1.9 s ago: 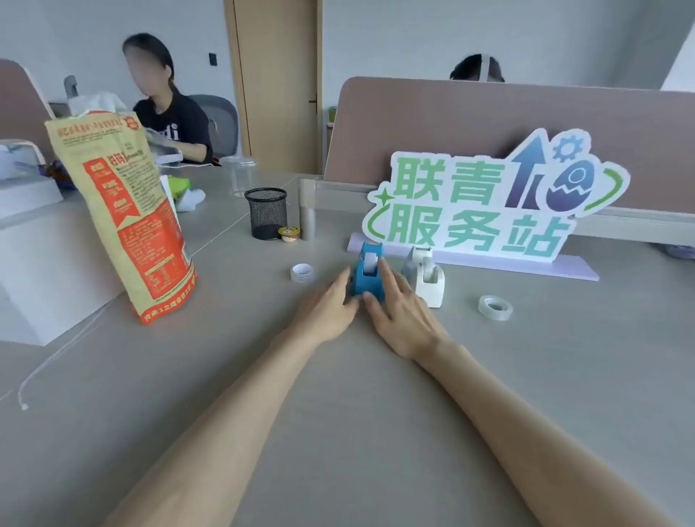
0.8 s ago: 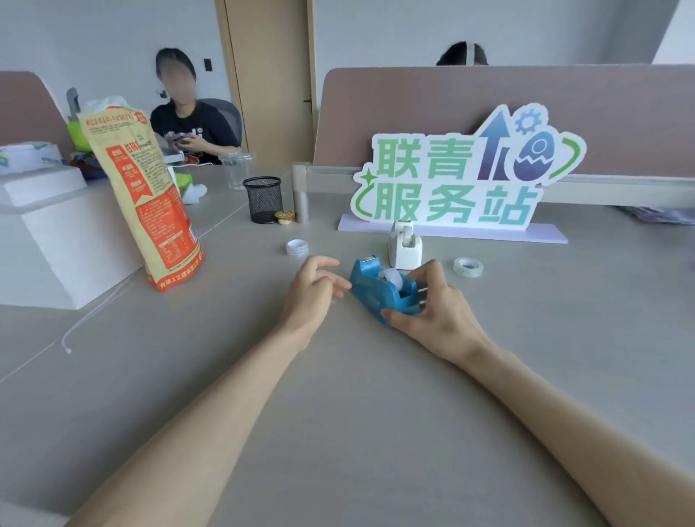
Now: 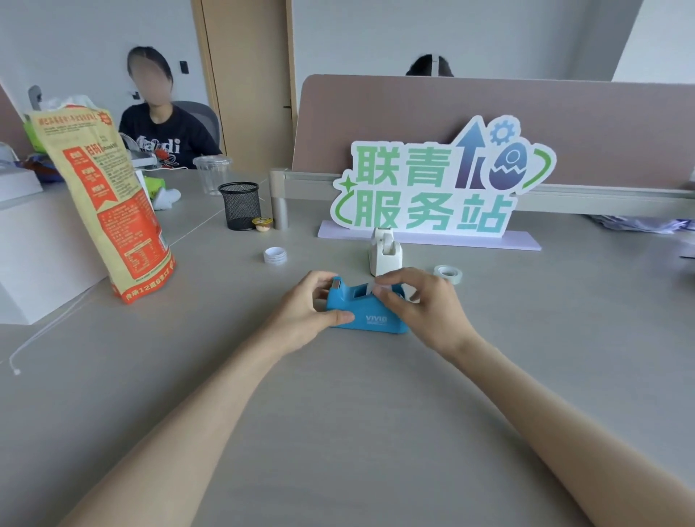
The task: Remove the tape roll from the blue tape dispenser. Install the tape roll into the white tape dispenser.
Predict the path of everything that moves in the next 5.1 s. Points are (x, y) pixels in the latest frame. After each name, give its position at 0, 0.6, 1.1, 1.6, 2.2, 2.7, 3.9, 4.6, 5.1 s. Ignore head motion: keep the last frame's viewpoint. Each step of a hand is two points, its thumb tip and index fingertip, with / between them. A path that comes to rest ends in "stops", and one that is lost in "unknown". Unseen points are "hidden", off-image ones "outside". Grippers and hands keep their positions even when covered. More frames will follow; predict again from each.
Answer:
blue tape dispenser: (367, 310) (371, 313) (376, 315) (378, 313) (376, 286) (379, 280) stops
thin whitish tape roll: (379, 288) (380, 291) (387, 289) (401, 282) (419, 300) (407, 309) (393, 316) stops
clear lilac-tinted tape roll: (275, 255) (275, 255) (275, 255) (275, 255) (275, 255) (275, 255) (275, 255) (288, 266) (299, 275)
small white plastic spindle: hidden hidden hidden (400, 287) (414, 303) (403, 311) (362, 320) (361, 323) (363, 318)
left hand: (351, 316)/(340, 280) (354, 316)/(346, 282) (358, 318)/(351, 283) (358, 316)/(351, 283) (358, 293)/(342, 260) (405, 325)/(396, 300) (364, 327)/(360, 322) (284, 265)/(280, 253) (300, 276)/(296, 281)
right hand: (382, 286)/(375, 288) (397, 289)/(383, 292) (415, 292)/(394, 294) (418, 279)/(399, 270) (426, 301)/(423, 297) (411, 303)/(410, 299) (402, 324)/(387, 310) (360, 306)/(360, 294) (355, 316)/(359, 302)

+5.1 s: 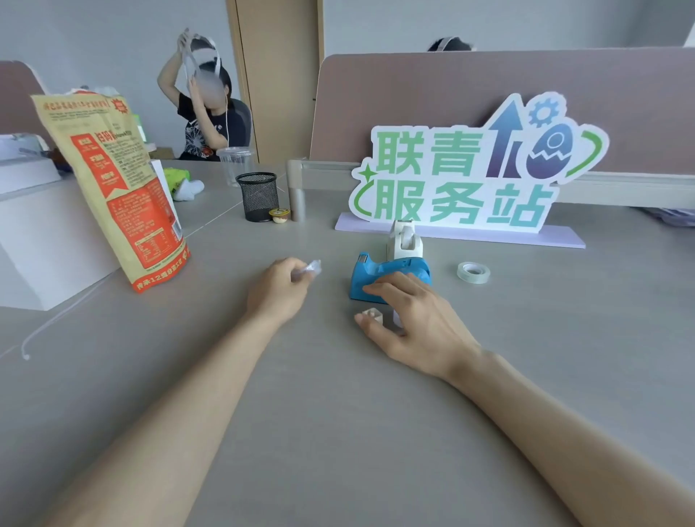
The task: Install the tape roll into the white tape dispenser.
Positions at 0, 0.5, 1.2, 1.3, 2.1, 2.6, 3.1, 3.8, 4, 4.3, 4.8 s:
clear lilac-tinted tape roll: (309, 268) (350, 288) (392, 294) (392, 294) (399, 292) (400, 295) (400, 301) (405, 258) stops
small white plastic spindle: (372, 317) (399, 309) (402, 302) (401, 301) (400, 294) (397, 296) (397, 302) (405, 261) stops
left hand: (310, 270)/(307, 275) (337, 267)/(343, 290) (383, 285)/(391, 293) (383, 286)/(391, 294) (393, 295)/(390, 295) (395, 293)/(392, 281) (382, 281)/(383, 290) (382, 249)/(381, 255) (387, 251)/(387, 255) (389, 251)/(385, 250) (384, 251)/(389, 248)
right hand: (363, 315)/(370, 299) (400, 319)/(397, 301) (407, 311)/(408, 303) (406, 312)/(407, 304) (418, 294)/(407, 292) (395, 310)/(394, 289) (402, 317)/(397, 302) (418, 264)/(418, 241) (425, 256)/(421, 240) (423, 255)/(418, 240) (418, 253)/(414, 244)

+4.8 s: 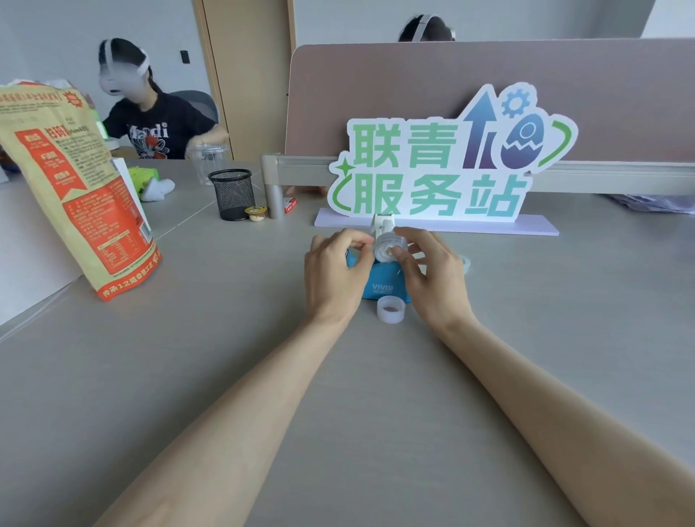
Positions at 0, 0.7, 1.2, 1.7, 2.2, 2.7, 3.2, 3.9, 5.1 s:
blue tape dispenser: (380, 279) (380, 279) (380, 279) (380, 279) (371, 277) (361, 276) (363, 275) (361, 275) (354, 271)
left hand: (365, 245)/(370, 243) (365, 250)/(371, 252) (365, 254)/(371, 255) (361, 255)/(369, 256) (351, 249)/(341, 236) (316, 243)/(305, 234) (308, 242)/(293, 235) (305, 245)/(287, 243) (307, 256)/(323, 259)
right hand: (400, 247)/(396, 237) (404, 255)/(392, 240) (411, 261)/(397, 252) (400, 265)/(389, 250) (386, 272)/(383, 245) (384, 275)/(386, 236) (384, 274)/(387, 238) (381, 275)/(386, 243) (380, 275)/(386, 245)

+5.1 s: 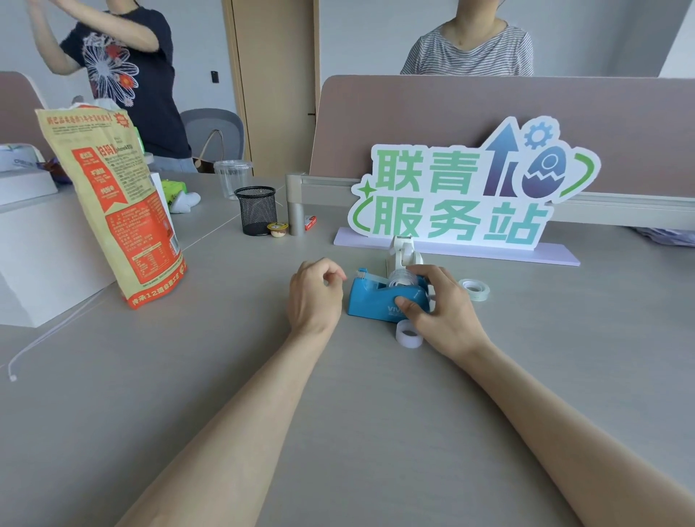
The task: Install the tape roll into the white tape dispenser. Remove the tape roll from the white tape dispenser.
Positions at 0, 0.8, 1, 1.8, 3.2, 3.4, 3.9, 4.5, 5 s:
blue tape dispenser: (387, 300) (387, 301) (388, 301) (388, 300) (368, 291) (361, 282) (355, 262) stops
thin whitish tape roll: (409, 334) (409, 334) (409, 334) (409, 334) (409, 334) (409, 334) (409, 334) (409, 334) (360, 305)
clear lilac-tinted tape roll: (402, 279) (403, 279) (402, 279) (403, 279) (367, 275) (360, 267) (355, 248) stops
left hand: (328, 276)/(345, 279) (334, 285)/(348, 288) (333, 288)/(346, 290) (352, 307)/(342, 318) (369, 298)/(355, 265) (357, 288)/(342, 265) (353, 269)/(334, 261) (379, 298)/(372, 300) (361, 310)/(347, 312)
right hand: (400, 298)/(407, 269) (401, 299)/(408, 270) (401, 299)/(406, 272) (400, 297)/(423, 266) (403, 312)/(389, 293) (409, 305)/(396, 292) (410, 303)/(397, 293) (423, 302)/(406, 293) (420, 306)/(402, 300)

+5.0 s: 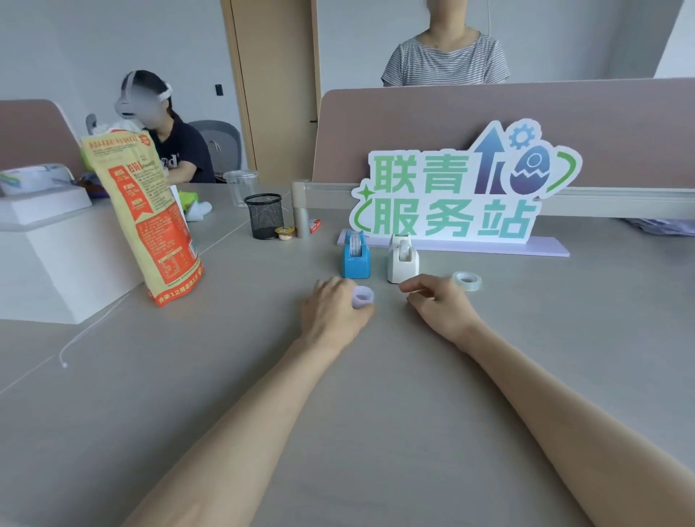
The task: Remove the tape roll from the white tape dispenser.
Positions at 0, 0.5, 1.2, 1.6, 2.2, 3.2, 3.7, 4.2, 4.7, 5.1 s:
white tape dispenser: (403, 262) (403, 262) (394, 258) (395, 263) (419, 321) (438, 330) (417, 304) (422, 297) stops
thin whitish tape roll: (362, 297) (326, 264) stops
thin clear tape roll: (405, 250) (405, 250) hidden hidden (430, 301) (448, 306) (448, 309) (441, 330) stops
small white plastic spindle: hidden hidden hidden hidden hidden (449, 309) (448, 314) (440, 330) (436, 333) (432, 333)
left hand: (362, 301)/(350, 303) (331, 266)/(318, 266) (340, 303)/(338, 296) (340, 302)/(339, 298) (409, 333)/(393, 282) (423, 343)/(408, 299) (399, 313)/(380, 273) (441, 344)/(430, 324) (439, 339)/(427, 328) (430, 339)/(428, 329)
right hand: (416, 296)/(399, 291) (405, 303)/(391, 296) (392, 271)/(404, 228) (397, 272)/(414, 261) (450, 340)/(440, 293) (468, 296)/(452, 292) (461, 302)/(453, 300) (449, 316)/(450, 319) (443, 318)/(445, 325) (439, 319)/(440, 323)

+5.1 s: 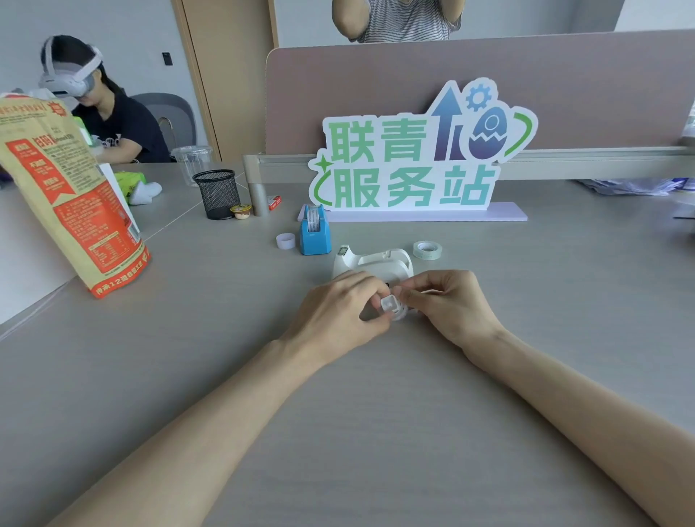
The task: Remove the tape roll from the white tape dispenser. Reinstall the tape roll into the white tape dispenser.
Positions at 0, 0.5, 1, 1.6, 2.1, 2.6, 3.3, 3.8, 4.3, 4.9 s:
clear green-tinted tape roll: (427, 250) (427, 250) (427, 250) (427, 250) (427, 250) (426, 250) (418, 269) (397, 268) (394, 274) (391, 275)
thin clear tape roll: (394, 305) (392, 296) (387, 288) (400, 287) (414, 294) (428, 301) (428, 301) hidden hidden hidden
small white plastic spindle: (389, 304) (387, 294) (380, 287) (378, 284) (380, 304) (384, 297) (374, 293) (386, 267) (385, 273) (382, 277)
left hand: (386, 310)/(385, 300) (383, 299)/(381, 290) (380, 296)/(373, 284) (373, 288)/(372, 281) (376, 304)/(380, 295) (385, 297)/(383, 291) (376, 302)/(375, 289) (385, 273)/(386, 258) (383, 283)/(386, 267) (386, 282)/(382, 272)
right hand: (396, 289)/(397, 293) (395, 279)/(394, 283) (391, 282)/(386, 295) (397, 281)/(405, 289) (404, 305)/(413, 294) (435, 266)/(429, 242) (426, 276)/(423, 276) (405, 279)/(394, 282) (398, 288)/(390, 282) (394, 288)/(385, 277)

